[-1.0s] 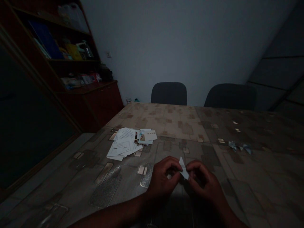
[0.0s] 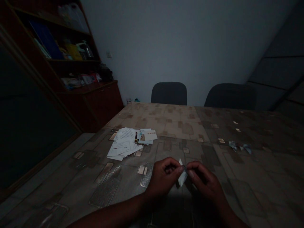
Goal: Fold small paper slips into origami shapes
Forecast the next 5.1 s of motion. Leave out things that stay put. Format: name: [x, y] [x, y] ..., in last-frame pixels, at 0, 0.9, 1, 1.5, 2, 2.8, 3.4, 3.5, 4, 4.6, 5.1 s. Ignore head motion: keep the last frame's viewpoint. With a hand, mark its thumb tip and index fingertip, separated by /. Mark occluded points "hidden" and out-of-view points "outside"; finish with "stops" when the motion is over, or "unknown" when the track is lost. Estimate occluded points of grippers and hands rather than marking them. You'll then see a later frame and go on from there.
left hand: [182, 169]/[181, 172] [186, 171]/[182, 177] [186, 171]/[182, 177] [188, 173]/[183, 177] [188, 174]/[182, 173] [183, 172]/[181, 171] [180, 175]/[183, 176] [181, 175]/[184, 176] [186, 166]/[184, 171] stops

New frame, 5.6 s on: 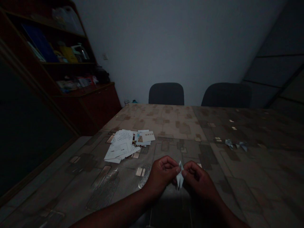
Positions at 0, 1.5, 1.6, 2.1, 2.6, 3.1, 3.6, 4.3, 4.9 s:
small folded white paper slip: [180, 175] [182, 179] [182, 181] [180, 172] [180, 175] [179, 174] [185, 162] [179, 168] [177, 166]
left hand: [184, 168]/[176, 169] [184, 178]/[178, 172] [184, 178]/[178, 173] [180, 173]/[178, 160] [180, 175]/[178, 161] [181, 172]/[178, 162] [178, 167]/[176, 162] [178, 164]/[176, 169] [175, 161]/[173, 165]
right hand: [180, 169]/[185, 175] [183, 171]/[183, 172] [183, 171]/[185, 177] [185, 168]/[189, 176] [185, 168]/[188, 180] [184, 168]/[190, 179] [192, 159]/[195, 171] [183, 168]/[185, 178] [185, 165]/[185, 175]

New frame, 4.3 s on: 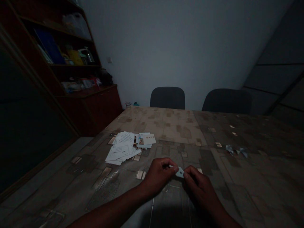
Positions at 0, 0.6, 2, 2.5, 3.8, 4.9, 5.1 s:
small folded white paper slip: [180, 172] [178, 170] [182, 168] [179, 169] [181, 182] [183, 172] [181, 168]
left hand: [179, 168]/[177, 173] [176, 165]/[174, 169] [179, 167]/[176, 165] [180, 169]/[175, 170] [181, 178]/[181, 183] [186, 179]/[179, 179] [185, 175]/[177, 176]
right hand: [183, 173]/[186, 183] [186, 170]/[186, 179] [186, 171]/[189, 183] [183, 174]/[184, 187] [183, 172]/[185, 181] [193, 160]/[190, 170] [188, 165]/[186, 166]

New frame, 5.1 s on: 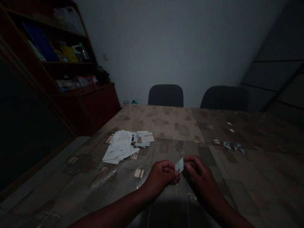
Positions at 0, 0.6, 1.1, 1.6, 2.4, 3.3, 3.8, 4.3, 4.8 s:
small folded white paper slip: [180, 166] [181, 171] [181, 173] [180, 173] [180, 170] [178, 173] [183, 173] [182, 172] [181, 168]
left hand: [183, 173]/[176, 174] [179, 173]/[177, 169] [178, 175]/[180, 174] [178, 174]/[179, 174] [177, 173]/[179, 172] [178, 175]/[173, 169] [181, 180]/[177, 174] [182, 181]/[180, 186] [177, 174]/[179, 179]
right hand: [187, 163]/[185, 163] [183, 167]/[185, 168] [184, 168]/[183, 171] [181, 172]/[181, 174] [185, 168]/[183, 168] [180, 171]/[181, 168] [183, 165]/[188, 172] [185, 163]/[187, 172] [183, 165]/[181, 168]

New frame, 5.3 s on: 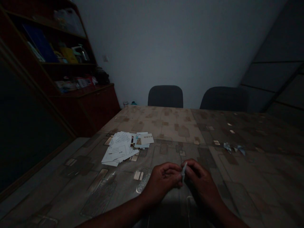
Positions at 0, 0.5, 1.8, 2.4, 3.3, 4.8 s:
left hand: [184, 175]/[182, 173] [182, 176]/[177, 170] [180, 172]/[179, 169] [179, 172]/[179, 167] [176, 168]/[176, 169] [177, 171]/[180, 168]

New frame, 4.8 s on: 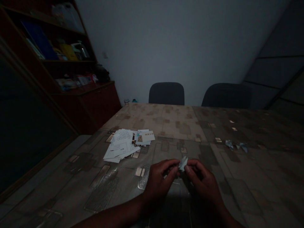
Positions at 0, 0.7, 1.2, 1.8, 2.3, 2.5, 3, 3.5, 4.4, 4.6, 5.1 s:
small folded white paper slip: [183, 165] [183, 167] [183, 167] [183, 170] [180, 165] [181, 166] [181, 167] [181, 167] [176, 179] stops
left hand: [178, 168]/[182, 164] [179, 170]/[182, 166] [181, 169]/[182, 167] [177, 172]/[182, 171] [182, 167]/[179, 167] [181, 168]/[179, 167] [180, 170]/[181, 167] [182, 170]/[180, 172] [173, 173]/[177, 176] [176, 183]/[176, 184] [172, 185]/[171, 186]
right hand: [184, 166]/[183, 168] [183, 167]/[185, 166] [184, 167]/[184, 165] [183, 168]/[182, 170] [185, 166]/[184, 165] [181, 170]/[182, 170] [183, 169]/[183, 172] [182, 168]/[183, 173] [183, 174]/[182, 177] stops

